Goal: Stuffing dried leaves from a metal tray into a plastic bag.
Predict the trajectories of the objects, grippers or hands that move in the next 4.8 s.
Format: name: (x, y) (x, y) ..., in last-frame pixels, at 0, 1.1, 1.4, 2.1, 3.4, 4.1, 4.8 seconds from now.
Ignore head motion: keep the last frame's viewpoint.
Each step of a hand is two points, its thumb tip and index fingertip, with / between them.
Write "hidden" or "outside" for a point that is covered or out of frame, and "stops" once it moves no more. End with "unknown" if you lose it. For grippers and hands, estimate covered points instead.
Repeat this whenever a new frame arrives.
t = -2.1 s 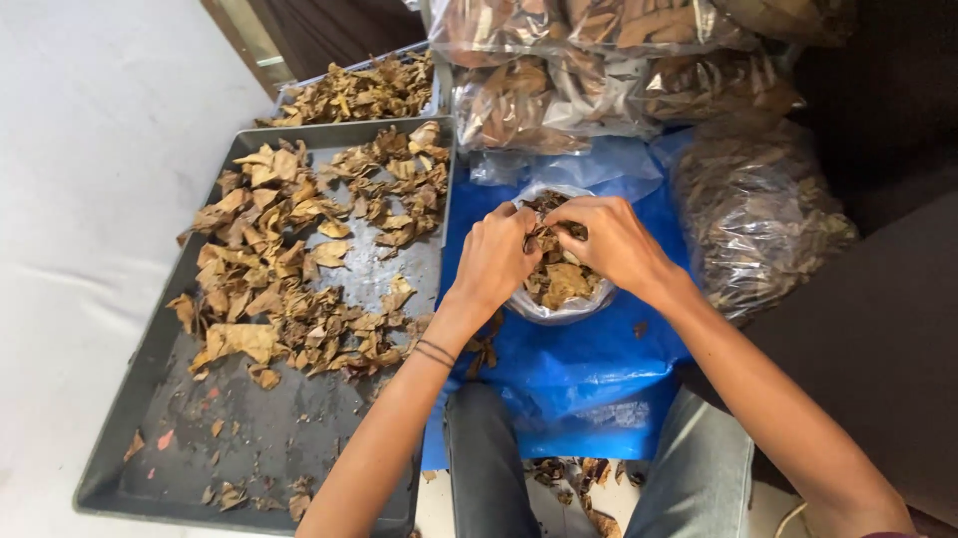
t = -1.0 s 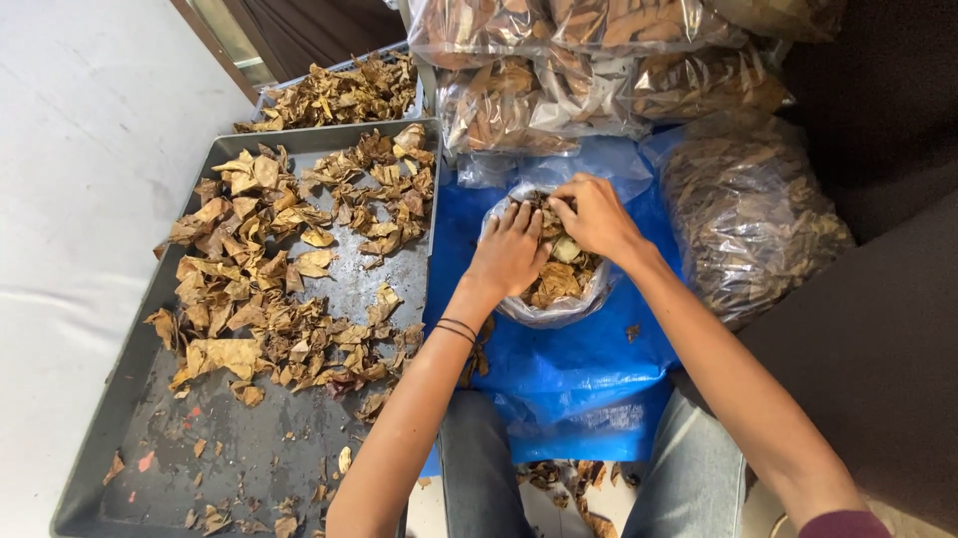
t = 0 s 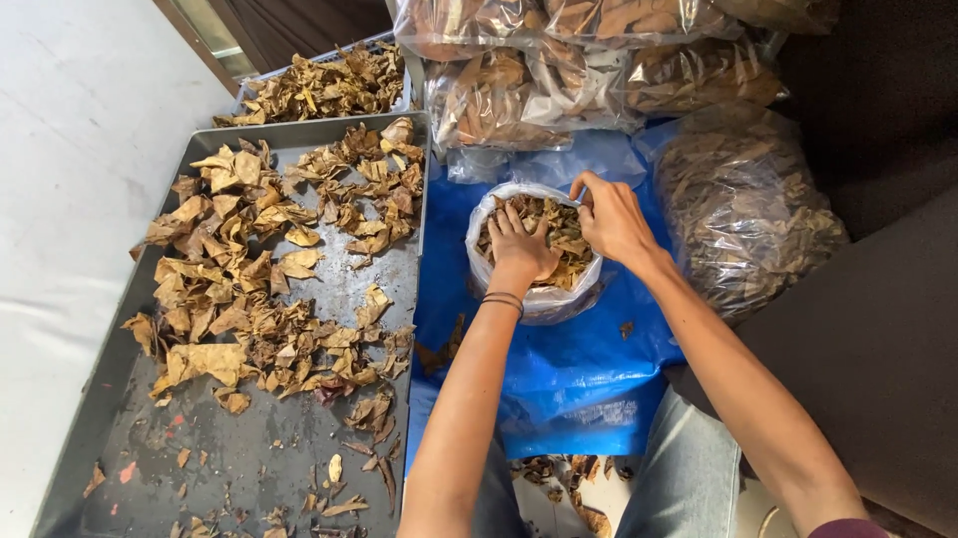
open plastic bag of leaves: (537, 257) (535, 260) (538, 257) (535, 255) (519, 251) stops
left hand: (554, 247)/(541, 219) (575, 246)/(571, 214) (579, 246)/(572, 220) (582, 235)/(575, 212) (302, 290)/(311, 271) (257, 346)/(247, 331) (246, 339)/(248, 333)
right hand: (584, 212)/(575, 201) (594, 210)/(590, 192) (587, 213)/(587, 199) (587, 207)/(588, 190) (352, 278)/(342, 268) (287, 315)/(277, 305) (268, 323)/(258, 314)

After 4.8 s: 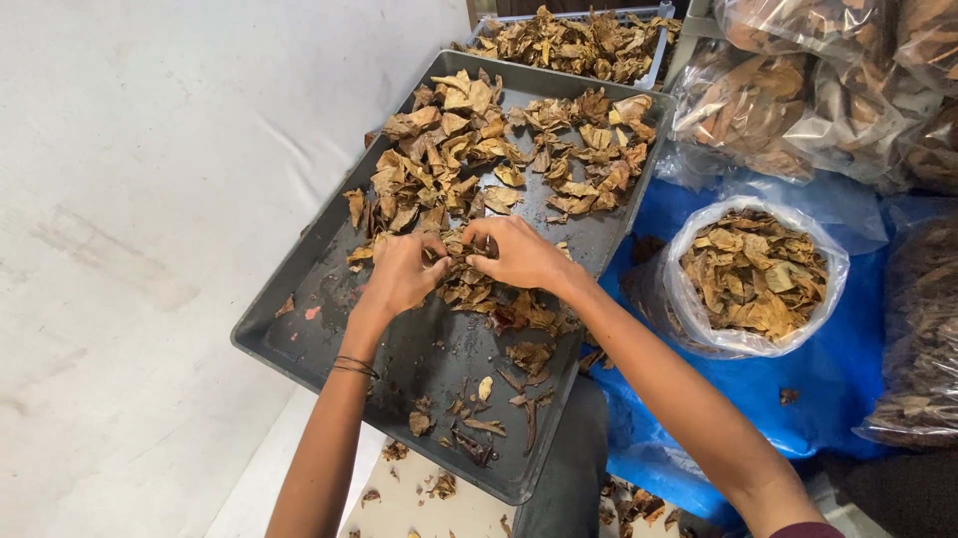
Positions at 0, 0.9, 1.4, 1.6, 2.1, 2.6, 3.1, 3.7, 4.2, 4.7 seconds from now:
handful of dried leaves: (457, 251) (479, 245) (478, 260) (476, 265) (474, 264) (477, 258) (496, 223) (639, 208) (784, 233) (791, 265)
left hand: (441, 260)/(443, 255) (467, 257)/(467, 246) (470, 275)/(464, 252) (468, 284)/(459, 260) (465, 282)/(460, 260) (467, 272)/(463, 246) (483, 254)/(479, 223) (620, 235)/(623, 198) (750, 254)/(762, 214) (749, 289)/(791, 233)
right hand: (474, 254)/(466, 242) (495, 251)/(487, 233) (496, 272)/(481, 246) (497, 285)/(471, 244) (502, 275)/(470, 242) (503, 258)/(474, 229) (522, 235)/(493, 207) (663, 228)/(649, 197) (811, 251)/(804, 217) (806, 280)/(806, 259)

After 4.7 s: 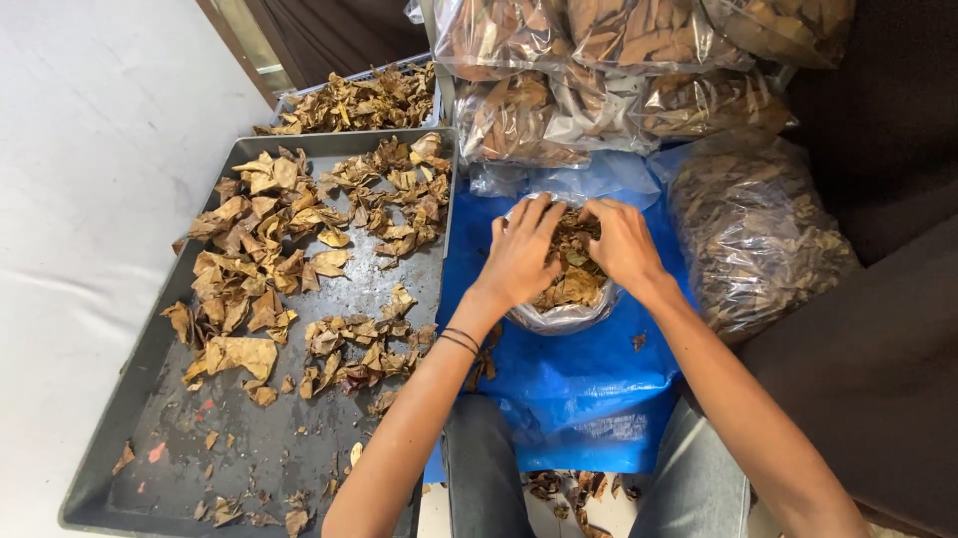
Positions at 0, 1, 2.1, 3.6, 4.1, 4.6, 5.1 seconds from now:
open plastic bag of leaves: (564, 272) (556, 259) (556, 252) (563, 262) (554, 261) (533, 259) (533, 259)
handful of dried leaves: hidden hidden hidden hidden hidden (367, 340) (343, 341)
left hand: (551, 261)/(561, 208) (591, 280)/(591, 243) (606, 254)/(607, 251) (565, 246)/(573, 226) (474, 250)/(487, 230) (361, 275)/(371, 255) (335, 343)/(330, 312)
right hand: (591, 240)/(583, 224) (610, 244)/(609, 216) (609, 245)/(615, 234) (606, 242)/(615, 230) (593, 223)/(608, 211) (458, 263)/(455, 247) (380, 368)/(366, 343)

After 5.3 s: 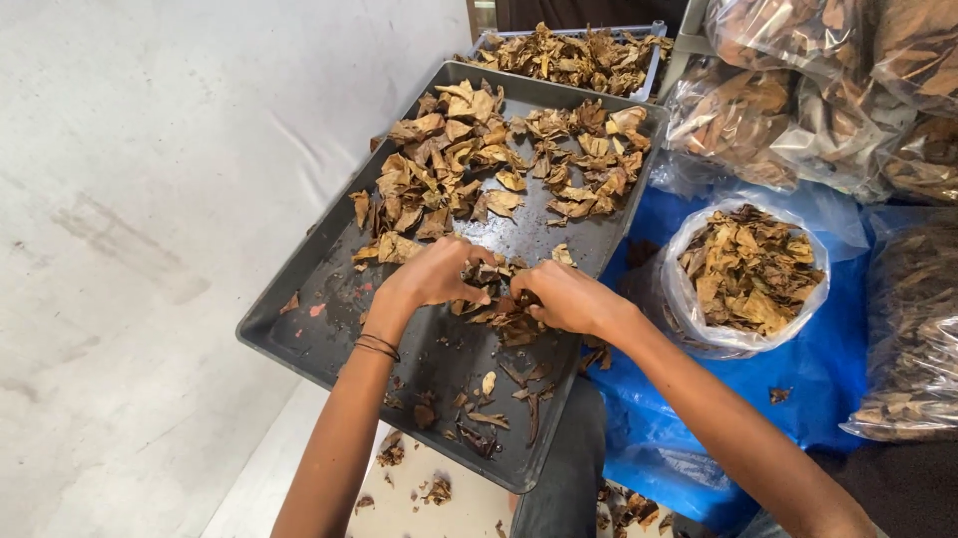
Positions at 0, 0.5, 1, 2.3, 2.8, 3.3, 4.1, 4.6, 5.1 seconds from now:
handful of dried leaves: (498, 284) (499, 274) (495, 275) (505, 271) (535, 262) (665, 251) (767, 259) (768, 258) (771, 267)
left hand: (485, 298)/(491, 262) (476, 293)/(488, 274) (474, 297)/(477, 261) (476, 281)/(485, 271) (484, 261)/(498, 258) (620, 251)/(633, 247) (720, 283)/(743, 268) (734, 270)/(734, 271) (729, 283)/(739, 270)
right hand: (531, 308)/(517, 294) (529, 258)/(519, 255) (514, 282)/(512, 261) (539, 263)/(529, 258) (597, 244)/(585, 236) (716, 256)/(707, 244) (789, 287)/(782, 278) (790, 285)/(777, 271) (801, 290)/(794, 259)

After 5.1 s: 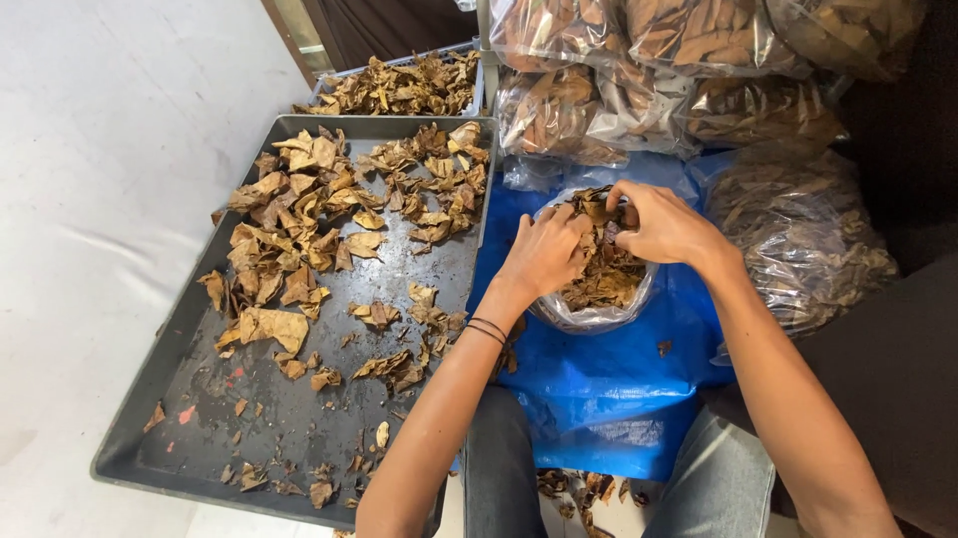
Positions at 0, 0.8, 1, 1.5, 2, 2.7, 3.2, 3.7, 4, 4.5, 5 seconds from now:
handful of dried leaves: (421, 341) (421, 341) (421, 341) (407, 335) (411, 331) (418, 301) (509, 240) (594, 214) (600, 217) hidden hidden
left hand: (575, 247)/(581, 233) (423, 287)/(420, 277) (408, 337)/(394, 313) (405, 364)/(398, 339) (407, 357)/(398, 346) (399, 317)/(400, 299) (491, 251)/(493, 232) (565, 227)/(566, 209) (566, 235)/(566, 227) (559, 235)/(570, 229) (550, 231)/(566, 220)
right hand: (625, 237)/(615, 212) (452, 299)/(439, 265) (436, 322)/(413, 286) (431, 322)/(420, 307) (430, 319)/(424, 314) (438, 285)/(427, 286) (537, 230)/(524, 229) (634, 213)/(626, 202) (627, 230)/(620, 220) (620, 215)/(618, 210) (563, 255)/(576, 207)

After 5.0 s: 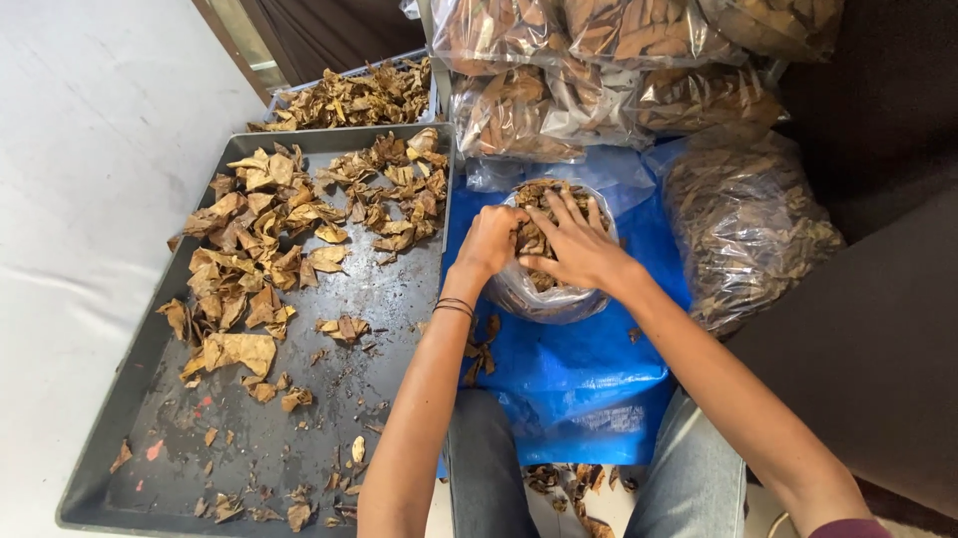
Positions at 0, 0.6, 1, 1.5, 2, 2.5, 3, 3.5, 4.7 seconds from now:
left hand: (511, 235)/(526, 223) (504, 230)/(489, 216) (499, 239)/(493, 238) (508, 246)/(504, 237) (504, 239)/(502, 227) (503, 237)/(499, 232) (508, 239)/(497, 232) (508, 232)/(500, 218) (515, 233)/(505, 222)
right hand: (523, 257)/(533, 209) (532, 249)/(535, 215) (528, 273)/(525, 239) (529, 269)/(521, 248) (534, 265)/(523, 247) (530, 244)/(523, 221) (550, 200)/(548, 196) (535, 251)/(538, 244) (521, 251)/(534, 253)

